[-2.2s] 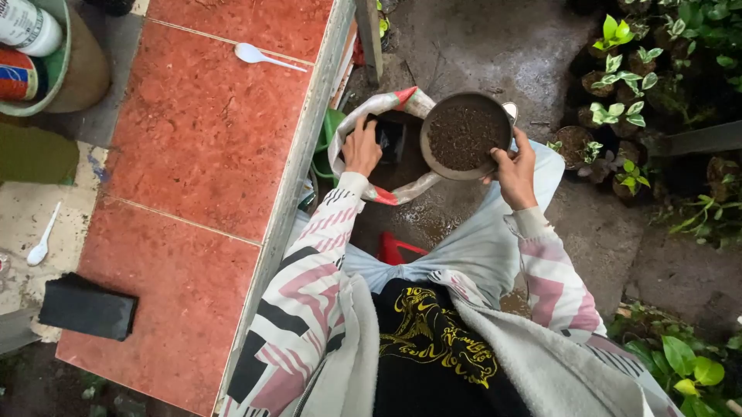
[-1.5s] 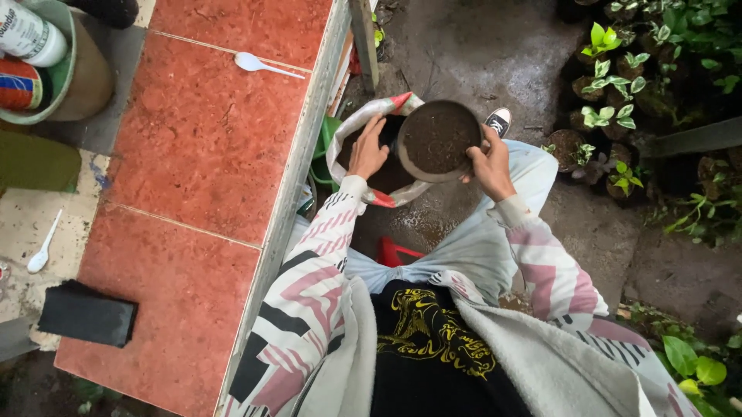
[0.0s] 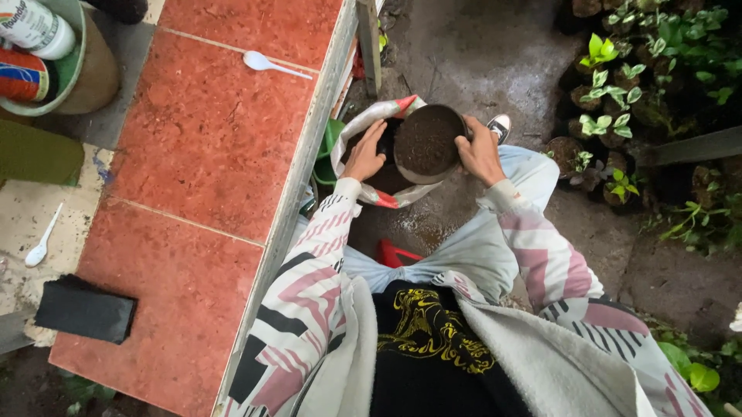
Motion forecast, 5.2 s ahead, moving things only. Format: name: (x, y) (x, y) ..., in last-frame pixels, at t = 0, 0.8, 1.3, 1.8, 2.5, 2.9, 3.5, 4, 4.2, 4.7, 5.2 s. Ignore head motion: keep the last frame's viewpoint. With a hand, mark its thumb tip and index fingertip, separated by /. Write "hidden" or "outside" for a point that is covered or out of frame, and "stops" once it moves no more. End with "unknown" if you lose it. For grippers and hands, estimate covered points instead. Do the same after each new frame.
round dark shallow bowl: (430, 144) (426, 144) (425, 137) (424, 134) (424, 130) (425, 141) (422, 148) (422, 146) (420, 146) (422, 140) (419, 131)
right hand: (459, 134)/(456, 112) (456, 136)/(452, 113) (451, 127)/(446, 103) (448, 123)/(444, 99) (448, 121)/(447, 97) (452, 120)/(447, 108) (447, 126)/(445, 123) (443, 126)/(441, 126) (444, 124)/(442, 124) (441, 118)/(436, 105) (441, 123)/(439, 96)

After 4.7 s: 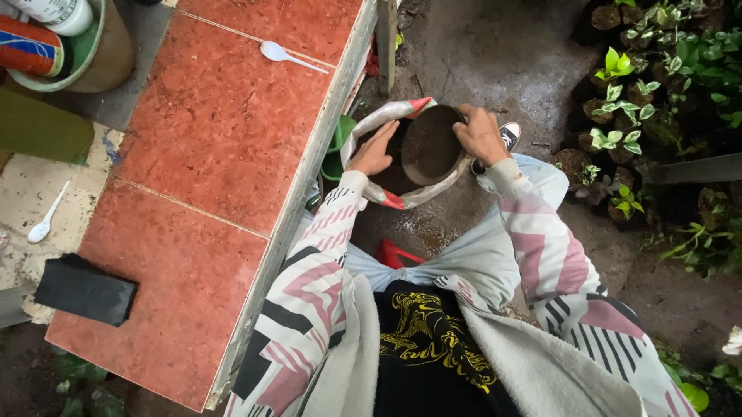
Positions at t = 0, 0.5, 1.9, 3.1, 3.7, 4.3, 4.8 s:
round dark shallow bowl: (434, 145) (432, 135) (434, 131) (434, 128) (441, 122) (469, 121) (468, 126)
left hand: (389, 160)/(397, 122) (391, 159)/(395, 120) (392, 158)/(396, 119) (393, 159)/(396, 120) (389, 158)/(394, 119) (389, 154)/(403, 120) (396, 138)/(399, 122)
right hand: (455, 124)/(450, 111) (455, 129)/(454, 102) (455, 127)/(454, 98) (453, 125)/(452, 96) (465, 123)/(465, 91) (494, 124)/(497, 94) (501, 129)/(495, 96)

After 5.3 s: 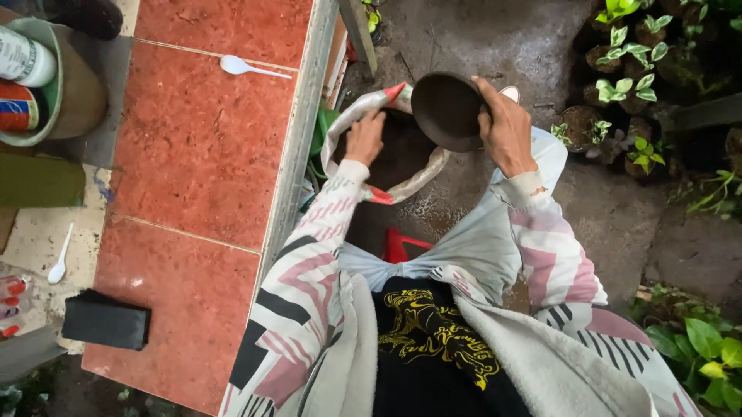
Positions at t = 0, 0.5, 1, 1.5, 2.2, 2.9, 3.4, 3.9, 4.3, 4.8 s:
round dark shallow bowl: (450, 111) (435, 124) (376, 161) (367, 165) (365, 164) (351, 156) (353, 154) (379, 138) (387, 128) (378, 133)
left hand: (379, 144)/(384, 114) (371, 127)/(382, 108) (330, 157)/(298, 144) (340, 168)/(324, 165) (346, 172)/(334, 163) (341, 170)/(324, 164) (334, 169)/(318, 164) (328, 158)/(317, 158) (319, 162)/(310, 157) (317, 165)/(308, 155)
right hand: (483, 111)/(473, 80) (475, 115)/(456, 95) (407, 163)/(383, 152) (384, 183)/(369, 153) (391, 173)/(379, 148) (374, 161)/(363, 136) (378, 158)/(368, 132) (409, 147)/(406, 118) (413, 147)/(415, 124) (406, 147)/(409, 121)

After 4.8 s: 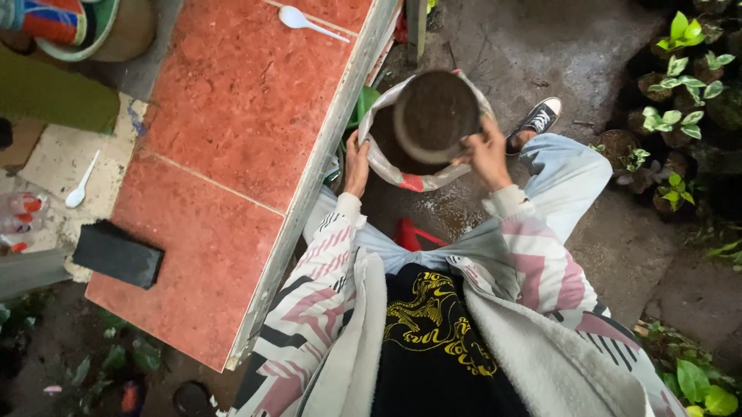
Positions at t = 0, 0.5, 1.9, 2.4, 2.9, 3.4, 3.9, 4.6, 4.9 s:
round dark shallow bowl: (437, 117) (458, 100) (493, 169) (480, 170) stops
left hand: (366, 139)/(356, 128) (366, 138)/(354, 127) (430, 61)/(441, 43) (424, 130)/(435, 104) (429, 90)/(430, 79) (419, 108)/(431, 106) (426, 103)/(435, 92) (419, 107)/(425, 85) (425, 99)/(431, 88)
right hand: (464, 136)/(472, 110) (483, 125)/(489, 102) (526, 189)/(526, 167) (513, 191)/(513, 168) stops

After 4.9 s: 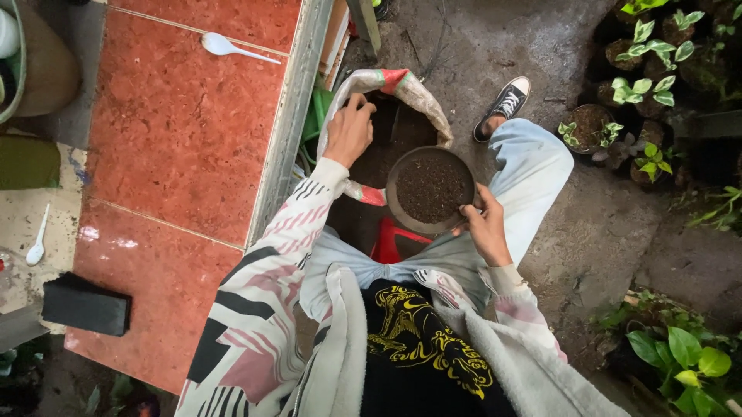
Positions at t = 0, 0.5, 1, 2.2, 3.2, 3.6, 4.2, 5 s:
round dark shallow bowl: (430, 190) (427, 190) (427, 189) (431, 188) (457, 141) (457, 151) (462, 141) (426, 139)
left hand: (367, 124)/(372, 111) (380, 154)/(379, 149) (373, 129)/(381, 122) (389, 139)/(397, 127) (377, 134)/(374, 112) (374, 138)/(367, 111) (373, 129)/(373, 109) (369, 135)/(366, 111)
right hand: (465, 208)/(463, 183) (460, 208)/(460, 183) (462, 207)/(461, 182) (464, 205)/(464, 182) (485, 166)/(492, 141) (486, 174)/(490, 151) (491, 166)/(494, 142) (456, 156)/(459, 131)

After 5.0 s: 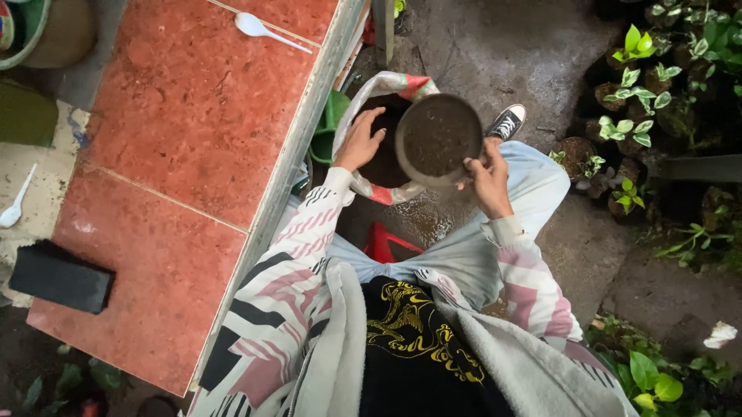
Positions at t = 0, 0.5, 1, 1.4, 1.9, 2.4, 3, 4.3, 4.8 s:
round dark shallow bowl: (439, 140) (458, 153) (454, 141) (454, 136) (443, 132) stops
left hand: (384, 131)/(384, 107) (380, 130)/(379, 107) (391, 131)/(387, 105) (389, 149)/(389, 104) stops
right hand: (466, 159)/(471, 136) (489, 166)/(493, 142) (487, 156)/(491, 131) (486, 150)/(489, 127) (479, 144)/(480, 118) (476, 140)/(474, 115) (474, 135)/(467, 111) (474, 125)/(470, 102) (471, 122)/(466, 99)

